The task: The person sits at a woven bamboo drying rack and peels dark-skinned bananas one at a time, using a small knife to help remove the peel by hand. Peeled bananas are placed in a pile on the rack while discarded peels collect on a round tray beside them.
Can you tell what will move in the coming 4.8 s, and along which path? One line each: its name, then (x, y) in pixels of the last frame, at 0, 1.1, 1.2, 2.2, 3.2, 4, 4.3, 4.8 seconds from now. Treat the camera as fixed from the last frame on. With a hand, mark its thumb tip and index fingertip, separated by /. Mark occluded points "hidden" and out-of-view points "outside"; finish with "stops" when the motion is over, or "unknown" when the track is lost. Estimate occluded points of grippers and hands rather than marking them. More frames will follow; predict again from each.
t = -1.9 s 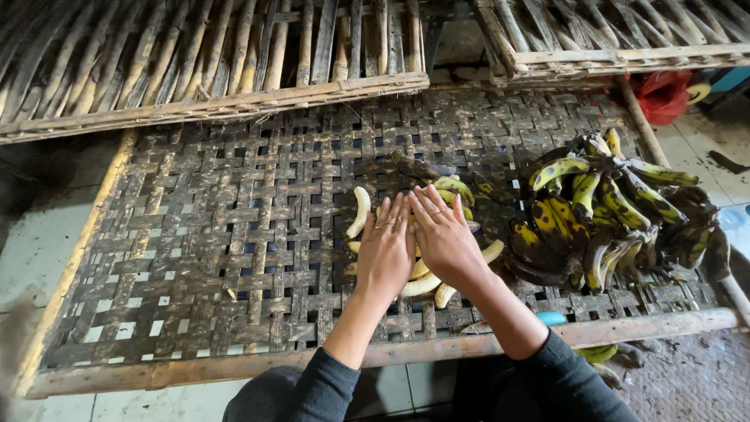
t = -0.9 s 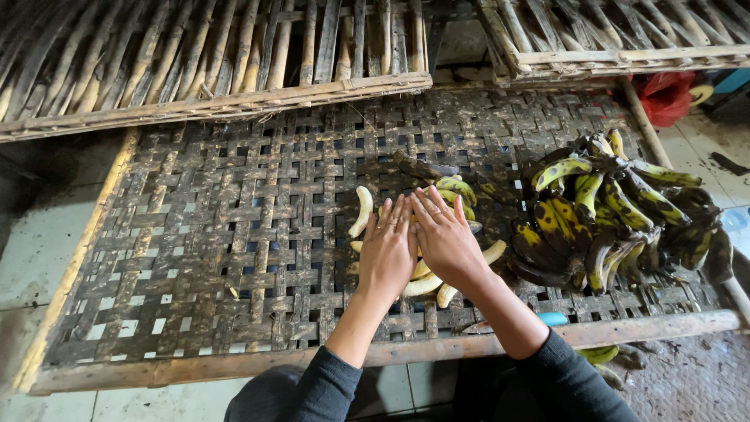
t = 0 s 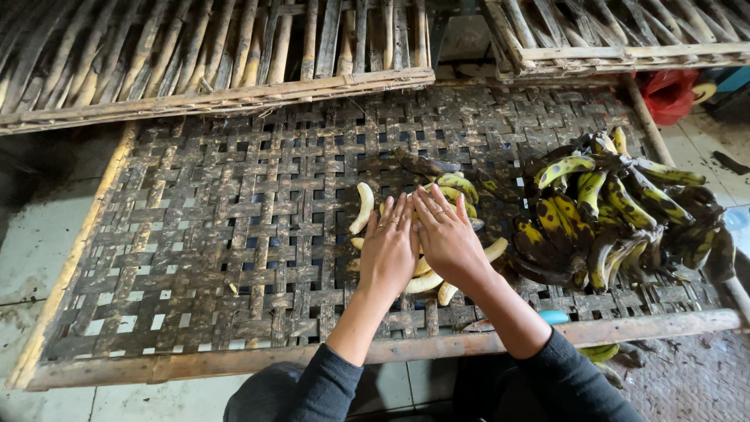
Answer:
small knife with teal handle: (539, 318) (539, 318) (539, 318) (539, 318) (539, 318) (563, 327) (569, 335) (579, 348)
left hand: (413, 226)/(408, 197) (352, 348)/(343, 315) (332, 365)/(323, 323) (334, 369)/(331, 360) (546, 352)/(562, 326) (551, 338)/(548, 320) (572, 346)/(586, 325) (460, 251)/(458, 228)
right hand: (415, 221)/(412, 188) (394, 356)/(401, 329) (397, 365)/(395, 332) (413, 400)/(406, 369) (680, 385)/(667, 379) (625, 356)/(638, 339) (581, 357)/(594, 311) (571, 342)/(556, 330)

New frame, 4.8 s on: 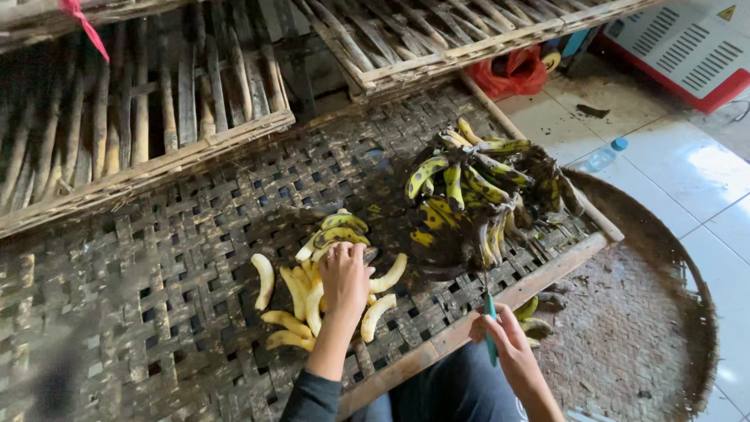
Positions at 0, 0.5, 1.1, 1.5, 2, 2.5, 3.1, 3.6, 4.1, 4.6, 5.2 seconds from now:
small knife with teal handle: (490, 314) (479, 342) (531, 334) (534, 367) (455, 352) (431, 333) (488, 298) (550, 325) (437, 369) (502, 290) (478, 333)
black-mottled small banana: (354, 254) (409, 299) (330, 270) stops
small yellow-green banana: (530, 342) (530, 342) (525, 343) (516, 334) (412, 321) (407, 328) (404, 332) (417, 336) (416, 329) (402, 336) (432, 341)
left hand: (371, 262)/(362, 242) (389, 290)/(400, 279) (449, 289)/(434, 267) (524, 354)/(514, 326) (378, 320)/(397, 301) (379, 323)/(403, 305) (413, 328)/(415, 307) (410, 320)/(421, 310) (404, 320)/(414, 302) (397, 323)/(402, 309) (449, 342)/(442, 323)
right hand: (482, 311)/(471, 305) (462, 336)/(467, 302) (497, 313)/(515, 335) (511, 356)/(518, 332) (463, 363)/(469, 323) (443, 345)/(449, 318) (481, 304)/(481, 289) (534, 315)/(545, 285) (447, 377)/(441, 347) (513, 313)/(504, 292) (447, 337)/(451, 320)

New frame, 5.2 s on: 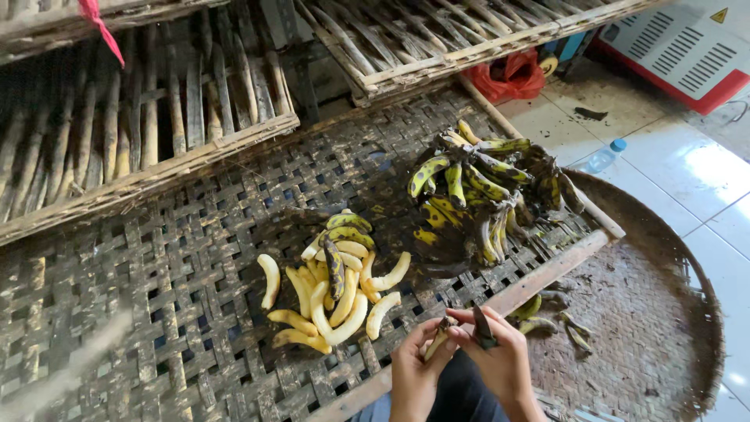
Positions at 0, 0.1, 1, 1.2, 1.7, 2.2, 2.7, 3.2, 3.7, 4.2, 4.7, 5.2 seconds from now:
small knife with teal handle: (483, 329) (485, 334) (479, 327) (462, 340) (535, 315) (639, 299) (587, 326) (557, 319) (523, 311) (423, 297) (409, 310) (389, 310)
black-mottled small banana: (335, 268) (335, 268) (335, 268) (335, 268) (335, 268) (335, 268) (335, 268) (335, 268) (356, 259) (381, 277) (381, 291) (369, 292)
small yellow-green banana: (437, 339) (436, 339) (429, 309) (418, 307) (419, 308) (404, 281) (376, 322) (321, 298) (292, 302) stops
left hand: (454, 339)/(446, 321) (452, 340)/(445, 320) (438, 317)/(420, 303) (424, 320)/(409, 303) (437, 310)/(417, 286) (419, 285)/(402, 261) (395, 320)/(386, 292) (346, 301)/(320, 276) (363, 268)/(346, 250) (393, 287)/(381, 264) (366, 284)/(389, 283) (363, 284)/(376, 280)
right hand: (452, 334)/(455, 318) (454, 326)/(455, 309) (454, 330)/(460, 310) (440, 322)/(443, 311) (511, 301)/(505, 296) (608, 263)/(610, 273) (579, 280)/(580, 286) (598, 302)/(598, 302) (507, 302)/(506, 278) (432, 308)/(435, 270) (412, 322)/(416, 287) (399, 321)/(400, 295)

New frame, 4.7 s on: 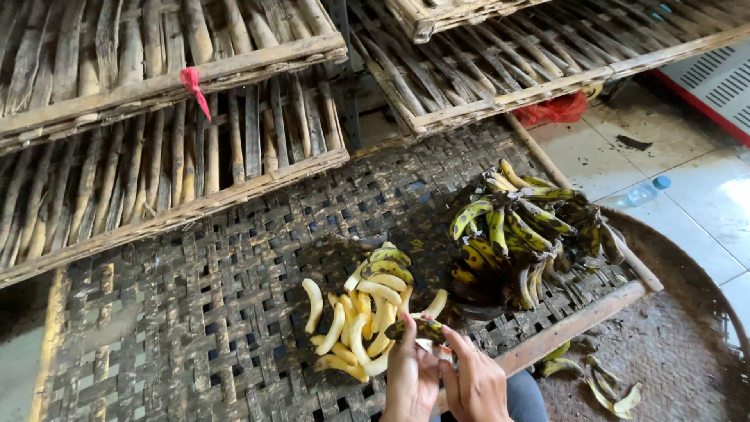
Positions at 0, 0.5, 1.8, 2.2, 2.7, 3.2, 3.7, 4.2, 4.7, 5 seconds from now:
small knife with teal handle: (443, 351) (424, 348) (461, 341) (501, 366) (612, 386) (669, 381) (462, 320) (485, 330) (449, 308) (431, 309)
black-mottled small banana: (417, 329) (406, 328) (423, 339) (455, 346) (462, 361) (344, 296) stops
curved green banana: (390, 256) (390, 256) (390, 256) (390, 256) (390, 256) (400, 259) (425, 281) (438, 280) (432, 306) (414, 316)
left hand: (402, 318)/(424, 318) (398, 317)/(411, 313) (414, 336)/(418, 322) (465, 353)/(457, 338) (457, 355)/(468, 329) (405, 264)/(404, 235) (419, 274)/(401, 243) (451, 288)/(449, 272) (445, 317)/(441, 302) (424, 322)/(419, 316)
right hand: (445, 361)/(452, 330) (433, 360)/(436, 336) (441, 330)/(437, 328) (489, 349)/(482, 348) (596, 367)/(584, 365) (644, 341)/(651, 339) (456, 317)/(457, 300) (476, 326)/(479, 310) (453, 323)/(460, 301) (440, 318)/(436, 308)

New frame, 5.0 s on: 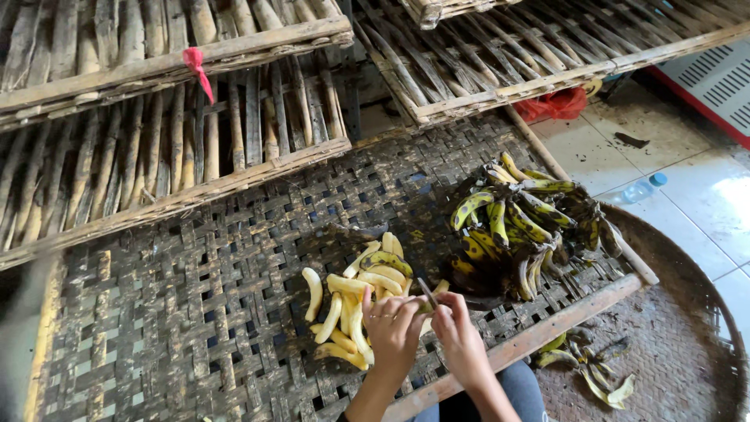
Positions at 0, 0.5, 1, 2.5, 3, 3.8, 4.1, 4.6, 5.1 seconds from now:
small knife with teal handle: (431, 299) (562, 353) (450, 344) hidden hidden (419, 313) (519, 325) (533, 338) (453, 321)
curved green banana: (415, 305) (379, 303) (412, 325) (388, 243) stops
green banana with brown spots: (388, 260) (388, 260) (388, 260) (388, 260) (409, 272) (401, 303) (363, 303) (403, 311) (414, 321)
left hand: (424, 311)/(420, 305) (362, 308)/(364, 291) (401, 315)/(397, 294) (397, 273)/(389, 239) (413, 282)/(409, 269) (405, 317)/(407, 300) (372, 310)/(362, 289) (398, 313)/(389, 288) (430, 331)/(413, 296)
right hand: (440, 308)/(436, 298) (564, 318)/(546, 319) (444, 346)/(445, 322) (677, 331)/(672, 334) (474, 317)/(487, 282) (433, 315)/(427, 309) (528, 305)/(510, 312) (518, 325)/(519, 316) (424, 311)/(425, 303)

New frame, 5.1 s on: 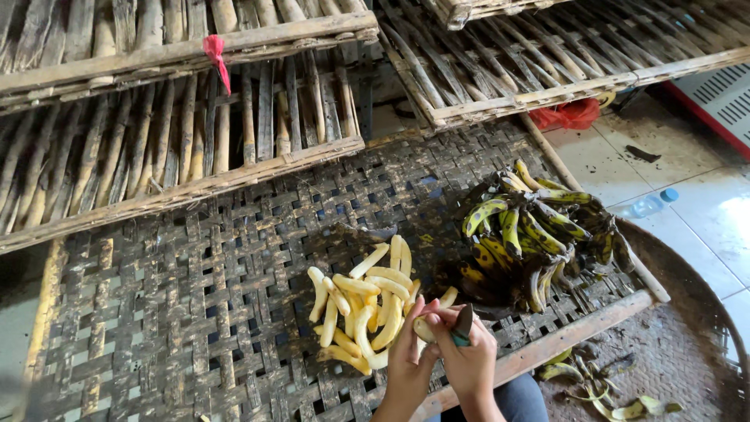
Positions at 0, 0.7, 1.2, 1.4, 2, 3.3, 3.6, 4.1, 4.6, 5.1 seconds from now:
small knife with teal handle: (462, 329) (638, 369) (476, 357) (467, 342) (484, 332) (453, 342) (447, 340) (433, 315) (432, 317) (449, 310)
green banana with brown spots: (424, 328) (390, 313) (416, 331) (410, 332) (411, 309) (372, 238) stops
long blackened banana: (366, 233) (366, 233) (366, 233) (366, 233) (366, 233) (408, 302) (408, 308) (393, 323) (390, 329) (390, 313)
left hand: (437, 339)/(421, 302) (366, 305)/(372, 280) (394, 306)/(407, 282) (383, 307)/(398, 278) (414, 332)/(402, 288) (390, 297)/(403, 273) (394, 307)/(405, 283) (396, 328)/(376, 299) (394, 332)/(365, 305) (403, 328)/(403, 309)
right hand: (432, 317)/(433, 310) (619, 331)/(610, 330) (446, 355)/(443, 335) (441, 331)/(437, 331) (482, 307)/(469, 312) (461, 348)/(468, 318) (454, 344)/(465, 317) (442, 321)/(435, 310) (441, 325)/(438, 317) (442, 317)/(447, 305)

